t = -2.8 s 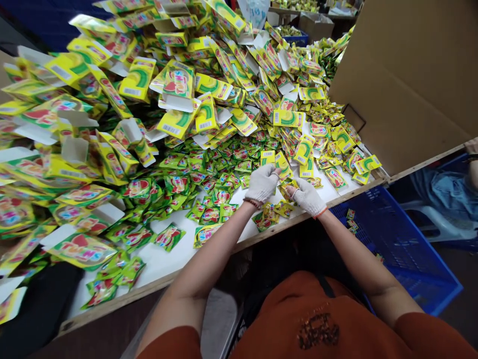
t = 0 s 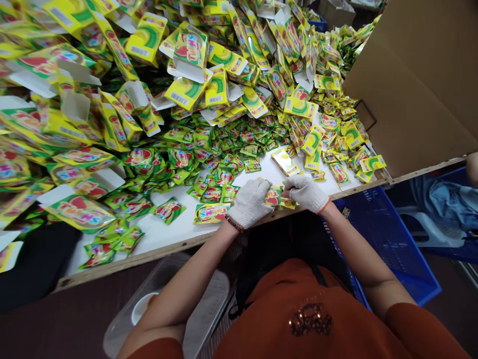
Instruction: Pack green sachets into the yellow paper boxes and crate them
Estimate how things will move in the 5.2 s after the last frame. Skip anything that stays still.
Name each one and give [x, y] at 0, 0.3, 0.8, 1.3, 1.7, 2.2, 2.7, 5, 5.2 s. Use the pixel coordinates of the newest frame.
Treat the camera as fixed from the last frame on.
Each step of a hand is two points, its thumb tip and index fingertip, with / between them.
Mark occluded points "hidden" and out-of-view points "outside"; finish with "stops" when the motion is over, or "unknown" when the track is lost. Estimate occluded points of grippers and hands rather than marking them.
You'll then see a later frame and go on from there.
yellow paper box: [270, 196] [272, 197] [269, 193] [270, 196] [259, 205] [253, 208] [250, 209] [229, 211] [229, 211]
yellow paper box: [284, 162] [284, 162] [284, 162] [284, 162] [284, 162] [284, 162] [284, 162] hidden [284, 183]
left hand: [270, 203]/[271, 187] [274, 202]/[271, 188] [270, 200]/[267, 183] [269, 201]/[266, 186] [260, 205]/[259, 190] [251, 207]/[248, 198] [248, 204]/[245, 207] unknown
right hand: [286, 192]/[289, 194] [285, 187]/[287, 187] [284, 192]/[280, 189] [277, 200]/[273, 198] [248, 220]/[251, 217] [264, 208]/[267, 211] [263, 208]/[257, 207] [300, 174]/[303, 172] [301, 172]/[302, 174]

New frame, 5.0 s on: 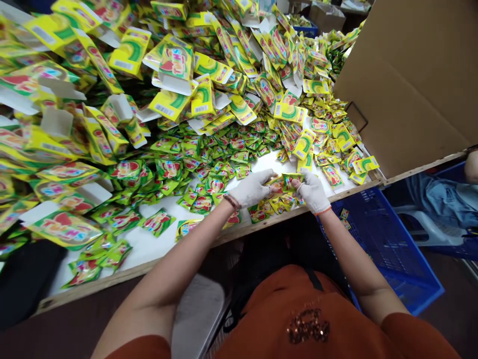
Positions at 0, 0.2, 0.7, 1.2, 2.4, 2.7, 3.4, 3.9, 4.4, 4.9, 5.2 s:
yellow paper box: hidden [275, 190] [273, 195] [272, 197] [275, 199] [275, 199] [238, 212] [226, 215] [212, 219] stops
bunch of green and yellow sachets: [292, 182] [290, 183] [288, 192] [290, 195] [285, 195] hidden hidden hidden hidden hidden hidden
bunch of green and yellow sachets: hidden hidden hidden hidden hidden hidden hidden [288, 194] [289, 190] [274, 191] [284, 190]
right hand: [290, 180]/[294, 177] [291, 177]/[294, 179] [289, 192]/[296, 196] [291, 196]/[299, 199] [286, 194]/[285, 194] [280, 202]/[279, 202] [282, 197]/[281, 196] [286, 198]/[290, 194] [289, 192]/[291, 189] [280, 192]/[283, 192] [281, 190]/[282, 185]

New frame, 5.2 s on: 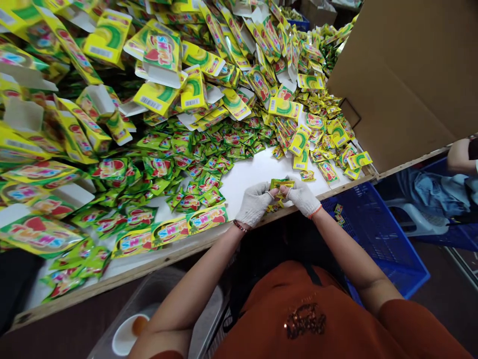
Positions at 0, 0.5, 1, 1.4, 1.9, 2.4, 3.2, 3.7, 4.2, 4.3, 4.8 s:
yellow paper box: [300, 141] [284, 158] [259, 185] [262, 197] [270, 201] [266, 202] [265, 203] [268, 204] [265, 203] [264, 204] [257, 204]
bunch of green and yellow sachets: [281, 186] [285, 189] [289, 193] [283, 185] [285, 188] [289, 187] [284, 195] [282, 195] hidden hidden hidden
left hand: [281, 188]/[279, 190] [274, 181]/[271, 179] [281, 187]/[279, 181] [264, 202]/[259, 189] [269, 206]/[268, 193] [267, 207]/[266, 193] [269, 209]/[269, 195] [269, 210]/[269, 194] [266, 210]/[266, 192] [266, 210]/[266, 192] [265, 209]/[261, 191]

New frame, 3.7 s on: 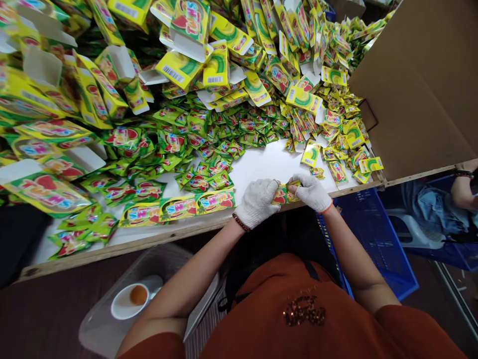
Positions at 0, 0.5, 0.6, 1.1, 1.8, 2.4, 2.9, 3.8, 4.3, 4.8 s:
yellow paper box: [280, 194] [279, 193] [279, 193] [274, 192] [232, 198] stops
yellow paper box: [311, 155] [311, 155] [311, 155] [311, 155] [311, 155] [311, 155] [311, 155] [311, 155] [314, 149] [298, 170]
bunch of green and yellow sachets: hidden hidden hidden hidden [304, 191] [282, 179] [291, 174] [289, 180] [300, 179] [310, 178]
left hand: [276, 202]/[278, 185] [273, 201]/[275, 184] [273, 201]/[275, 183] [273, 200]/[270, 181] [240, 155]/[242, 150] [276, 174]/[274, 176] [274, 168]/[271, 165] [288, 178]/[282, 177] [285, 181]/[283, 177] [300, 175]/[298, 168]
right hand: [289, 188]/[286, 188] [288, 192]/[290, 197] [287, 195]/[286, 199] [272, 199]/[271, 203] [306, 191]/[304, 189] [290, 181]/[291, 180] [295, 175]/[296, 175] [290, 177]/[292, 175] [308, 156]/[309, 153] [300, 184]/[300, 180]

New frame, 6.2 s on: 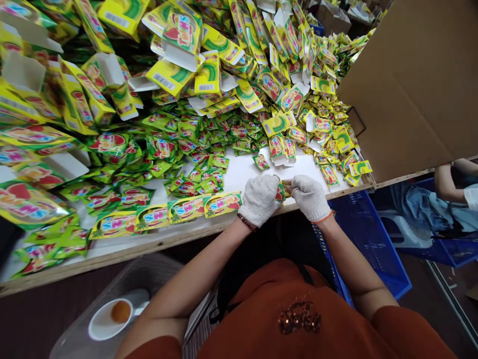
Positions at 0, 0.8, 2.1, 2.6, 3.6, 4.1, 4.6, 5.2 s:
yellow paper box: [279, 191] [264, 192] [209, 201] stops
yellow paper box: [276, 149] [276, 149] [276, 149] [276, 149] [277, 186] [280, 192] [281, 189] [271, 195]
bunch of green and yellow sachets: hidden hidden [282, 179] [285, 181] [297, 184] [291, 187] hidden hidden
left hand: [278, 192]/[275, 183] [264, 196]/[263, 175] [277, 178]/[269, 179] [282, 182]/[277, 180] [281, 193]/[273, 176] [282, 199]/[275, 182] [280, 195]/[275, 182] [267, 194]/[267, 181]
right hand: [290, 186]/[291, 191] [285, 183]/[283, 170] [289, 176]/[289, 179] [287, 178]/[285, 178] [299, 181]/[298, 183] [288, 185]/[287, 188] [285, 194]/[282, 196] [280, 194]/[268, 192]

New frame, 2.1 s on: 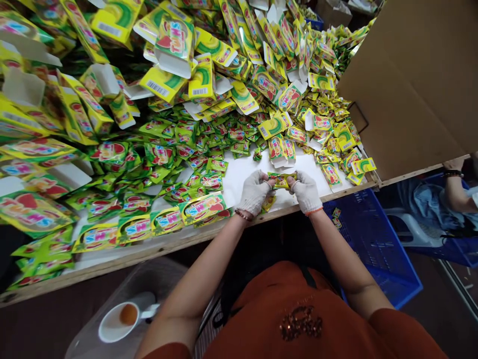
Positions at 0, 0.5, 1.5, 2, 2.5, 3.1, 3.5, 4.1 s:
yellow paper box: [276, 150] [276, 150] [276, 187] [279, 193] [280, 191] [269, 198] [171, 206] [147, 218]
bunch of green and yellow sachets: [281, 181] [284, 182] [296, 185] [291, 188] hidden hidden hidden hidden
left hand: [276, 179]/[268, 181] [281, 183]/[275, 182] [281, 195]/[272, 177] [282, 201]/[275, 184] [279, 197]/[275, 184] [266, 197]/[265, 183] [181, 203]/[168, 192] [256, 201]/[256, 197]
right hand: [287, 177]/[288, 181] [286, 179]/[285, 179] [298, 182]/[298, 184] [287, 187]/[287, 190] [284, 196]/[282, 198] [277, 198]/[266, 195] [304, 191]/[303, 181] [278, 195]/[268, 186]

